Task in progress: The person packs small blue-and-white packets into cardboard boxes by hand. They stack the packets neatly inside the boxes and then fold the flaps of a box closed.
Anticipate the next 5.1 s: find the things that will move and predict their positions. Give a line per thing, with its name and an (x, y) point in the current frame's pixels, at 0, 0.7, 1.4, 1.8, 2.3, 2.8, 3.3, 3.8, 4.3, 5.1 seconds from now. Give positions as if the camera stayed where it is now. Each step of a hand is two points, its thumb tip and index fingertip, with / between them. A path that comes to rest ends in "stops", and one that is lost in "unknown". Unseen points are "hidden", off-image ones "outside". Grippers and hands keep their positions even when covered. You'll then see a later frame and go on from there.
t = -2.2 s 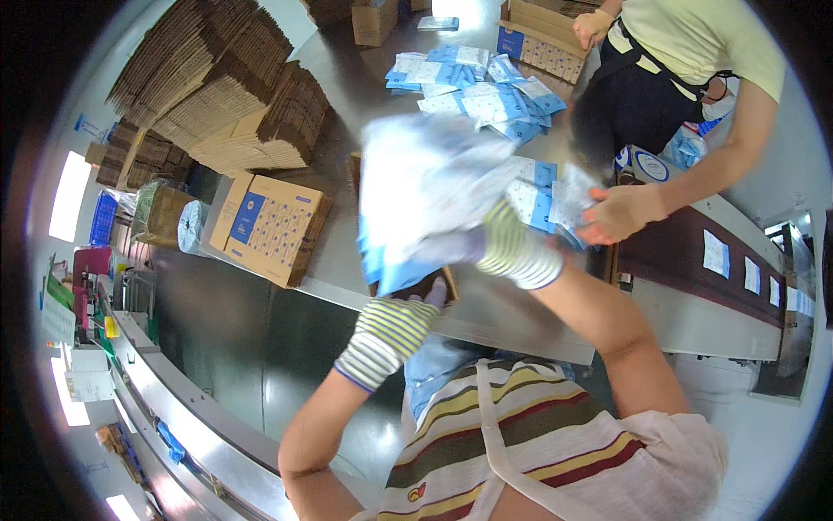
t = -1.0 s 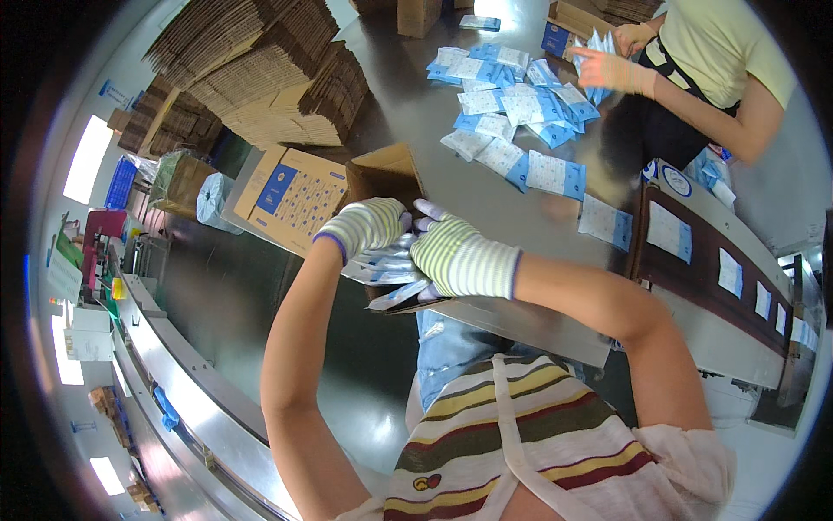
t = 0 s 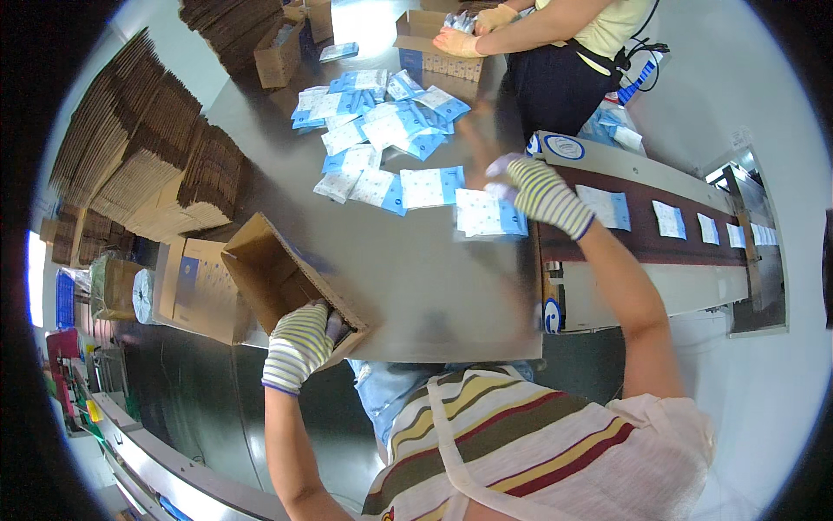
cardboard box with blue label: (293, 289) (288, 291) (291, 286) (302, 280) (307, 286) (300, 297) (305, 308) (295, 315) (300, 309) (306, 298)
bunch of blue-and-white packets: (336, 328) (333, 329) (345, 330) (346, 330) (325, 339) (321, 355) (318, 357) (309, 359) (314, 359) (328, 355)
bunch of blue-and-white packets: (489, 214) (467, 239) (403, 263) (257, 292) (293, 298) (318, 327) (308, 341) (299, 343) (303, 345) (319, 338)
bunch of blue-and-white packets: hidden hidden hidden hidden hidden (502, 214) (502, 214) (502, 214) (497, 213) (407, 247)
left hand: (337, 318)/(323, 314) (338, 321)/(323, 314) (346, 325)/(331, 323) (347, 323)/(335, 315) (276, 252)/(274, 252) (322, 301)/(316, 297) (315, 315)/(310, 300) (305, 318)/(304, 311) (310, 313)/(310, 304) (323, 313)/(316, 295)
right hand: (495, 192)/(494, 178) (479, 240)/(473, 216) (423, 281)/(416, 234) (286, 303)/(264, 252) (311, 319)/(288, 262) (343, 356)/(340, 346) (403, 357)/(392, 333) (659, 204)/(650, 191) (504, 208)/(498, 185) (406, 244)/(382, 229)

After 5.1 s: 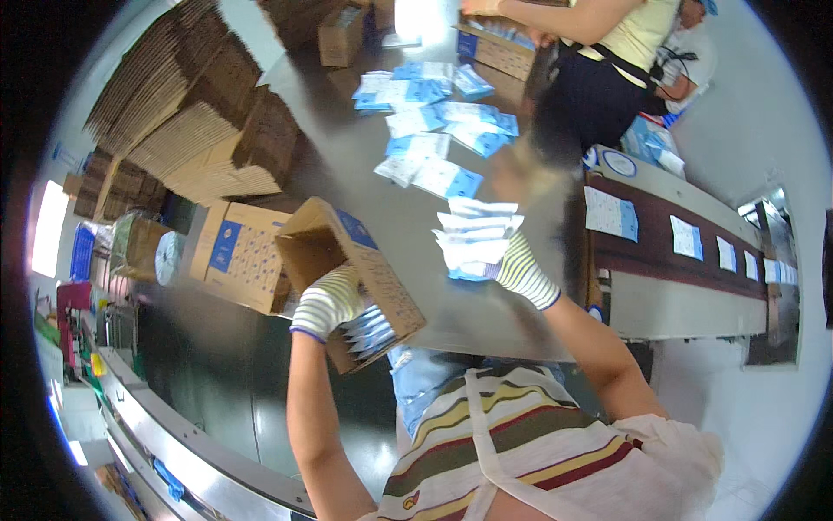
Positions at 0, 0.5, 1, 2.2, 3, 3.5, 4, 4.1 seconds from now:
cardboard box with blue label: (349, 280) (372, 271) (364, 268) (320, 57) stops
cardboard box with blue label: (239, 253) (239, 253) (239, 253) (248, 270) (387, 276) (394, 277) (406, 275) (409, 267)
bunch of blue-and-white packets: (363, 320) (382, 316) hidden hidden hidden hidden hidden hidden
bunch of blue-and-white packets: (476, 237) (305, 253) (339, 248) hidden hidden hidden hidden hidden
left hand: (372, 296)/(364, 277) (393, 291)/(379, 277) (387, 294)/(379, 283) (288, 270)/(283, 246) (271, 278)/(277, 260) (316, 312)/(293, 280) (320, 281)/(339, 278) (324, 285)/(316, 262)
right hand: (474, 235)/(448, 218) (343, 260)/(326, 214) (388, 375)/(372, 354) (410, 327)/(399, 298) (491, 277)/(453, 256) (467, 262)/(462, 217) (442, 251)/(468, 244) (443, 241)/(451, 230)

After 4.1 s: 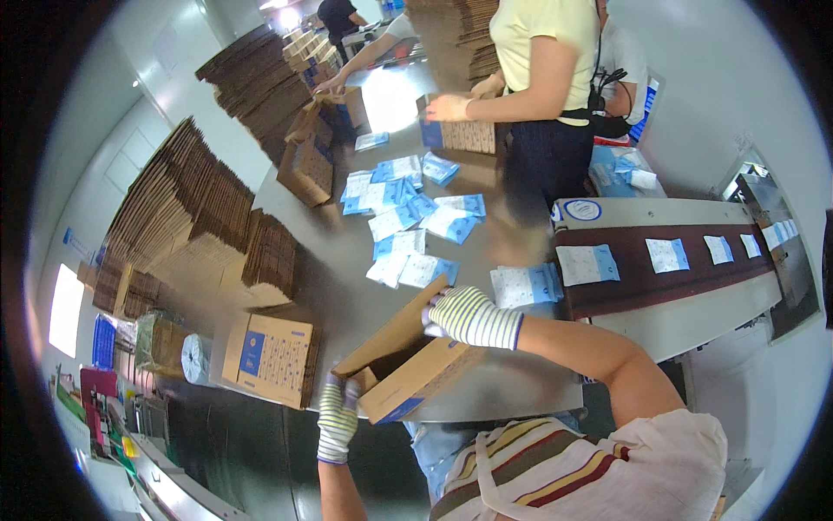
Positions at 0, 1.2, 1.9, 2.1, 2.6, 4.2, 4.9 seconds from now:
cardboard box with blue label: (407, 354) (385, 360) (349, 364) (351, 356) (371, 337) (367, 362) (373, 353)
bunch of blue-and-white packets: (526, 285) (526, 285) (484, 339) (421, 316) (372, 371) hidden hidden
bunch of blue-and-white packets: hidden hidden (493, 301) (493, 301) (493, 301) (503, 368) (414, 325)
left hand: (337, 379)/(328, 361) (364, 430)/(357, 416) (409, 412)/(399, 404) (411, 405)/(411, 393) (399, 400)/(396, 389) (399, 397)/(393, 394) (414, 388)/(402, 383)
right hand: (431, 328)/(437, 317) (413, 387)/(398, 364) (503, 351)/(489, 316) (429, 338)/(410, 312) (399, 385)/(375, 355) (516, 374)/(504, 344) (432, 350)/(414, 328)

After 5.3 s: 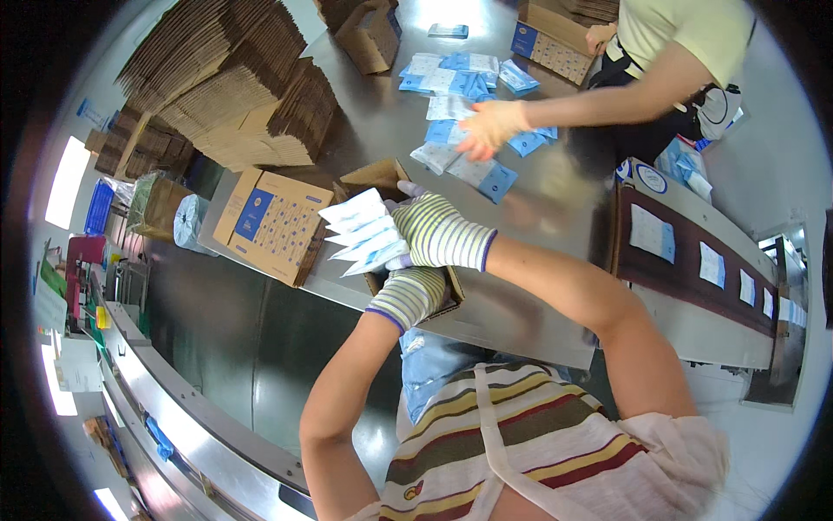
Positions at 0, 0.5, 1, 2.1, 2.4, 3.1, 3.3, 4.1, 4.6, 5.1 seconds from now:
cardboard box with blue label: (397, 241) (392, 253) (387, 247) (378, 258) (389, 249) (390, 246) (407, 252) (421, 237) (367, 133) (401, 24)
bunch of blue-and-white packets: hidden (415, 299) (408, 308) (405, 315) (412, 305) (418, 308) (425, 307) (430, 290) (430, 290) hidden
bunch of blue-and-white packets: (364, 232) (392, 256) (405, 267) (402, 295) (409, 286) (413, 289) (418, 290) (413, 244) (413, 244) hidden
bunch of blue-and-white packets: hidden (586, 226) (586, 226) (589, 215) (582, 234) (523, 240) (383, 159) (398, 199) (398, 199) hidden
left hand: (444, 278)/(440, 268) (391, 198)/(383, 189) (409, 230)/(401, 228) (402, 259)/(396, 236) (412, 256)/(404, 231) (415, 259)/(402, 235) (427, 259)/(411, 240) (356, 229)/(361, 214) (335, 246)/(310, 215) (333, 247)/(308, 217)
right hand: (394, 260)/(385, 216) (405, 290)/(397, 228) (417, 322)/(412, 301) (576, 204)/(577, 183) (582, 241)/(572, 206) (517, 251)/(502, 222) (396, 206)/(395, 171) (437, 333)/(425, 308) (338, 166)/(351, 163) (359, 88)/(355, 53)

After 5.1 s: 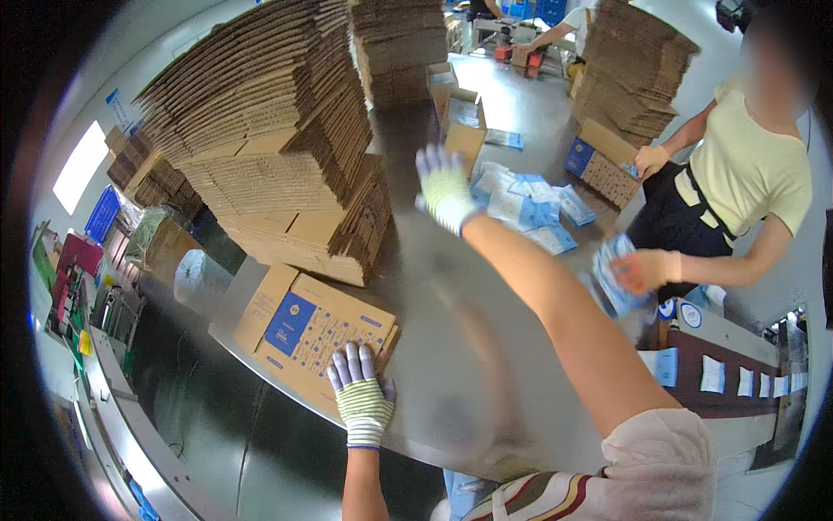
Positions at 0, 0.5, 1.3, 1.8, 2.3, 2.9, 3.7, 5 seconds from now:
cardboard box with blue label: (316, 335) (313, 331) (519, 448) (543, 424) (542, 418) (505, 416) (504, 421) (516, 388)
bunch of blue-and-white packets: hidden hidden hidden hidden hidden (660, 384) (660, 384) (646, 372)
left hand: (390, 381)/(365, 346) (391, 336)/(386, 306) (423, 429)/(377, 399) (503, 446)/(461, 383) (552, 448)/(544, 417) (509, 465)/(494, 422) (449, 492)/(458, 466) (514, 458)/(533, 424)
right hand: (431, 197)/(434, 154) (500, 412)/(500, 382) (606, 438)/(598, 424) (585, 415)/(591, 404) (565, 393)/(562, 381) (531, 456)/(543, 421) (518, 458)/(528, 417) (642, 368)/(634, 339)

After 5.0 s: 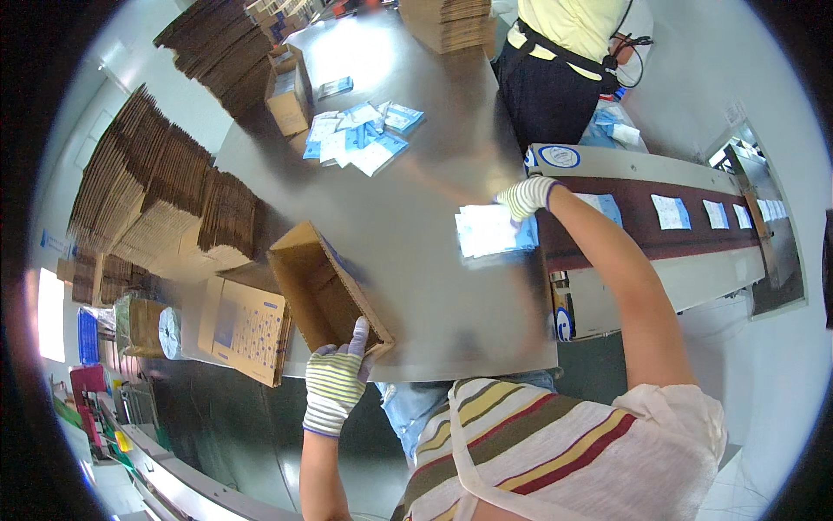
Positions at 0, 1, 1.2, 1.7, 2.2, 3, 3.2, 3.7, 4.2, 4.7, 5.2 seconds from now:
cardboard box with blue label: (328, 293) (306, 297) (308, 312) (321, 315) (333, 315) (329, 317) (325, 317) (323, 315) (322, 315) (335, 327) (344, 334)
bunch of blue-and-white packets: (496, 232) (316, 338) (327, 345) (353, 362) (378, 348) (372, 350) (372, 352) (372, 353) (366, 355) (365, 375) (365, 389)
bunch of blue-and-white packets: hidden hidden (506, 233) (506, 233) (506, 233) (499, 240) (481, 311) (432, 286) (306, 320) (349, 353) (356, 371)
left hand: (368, 358)/(359, 320) (373, 365)/(364, 352) (308, 317)/(302, 303) (348, 339)/(349, 332) (374, 343)/(360, 332) (371, 345)/(355, 333) (370, 347)/(358, 336) (373, 345)/(360, 336) (369, 343)/(364, 338) (349, 314)/(342, 303) (347, 340)/(339, 325)
right hand: (513, 230)/(494, 206) (356, 343)/(334, 305) (364, 346)/(334, 306) (370, 363)/(343, 328) (504, 192)/(506, 173) (507, 250)/(501, 225) (491, 311)/(481, 284) (438, 291)/(420, 275) (344, 315)/(321, 286) (390, 365)/(371, 311) (498, 260)/(496, 234)

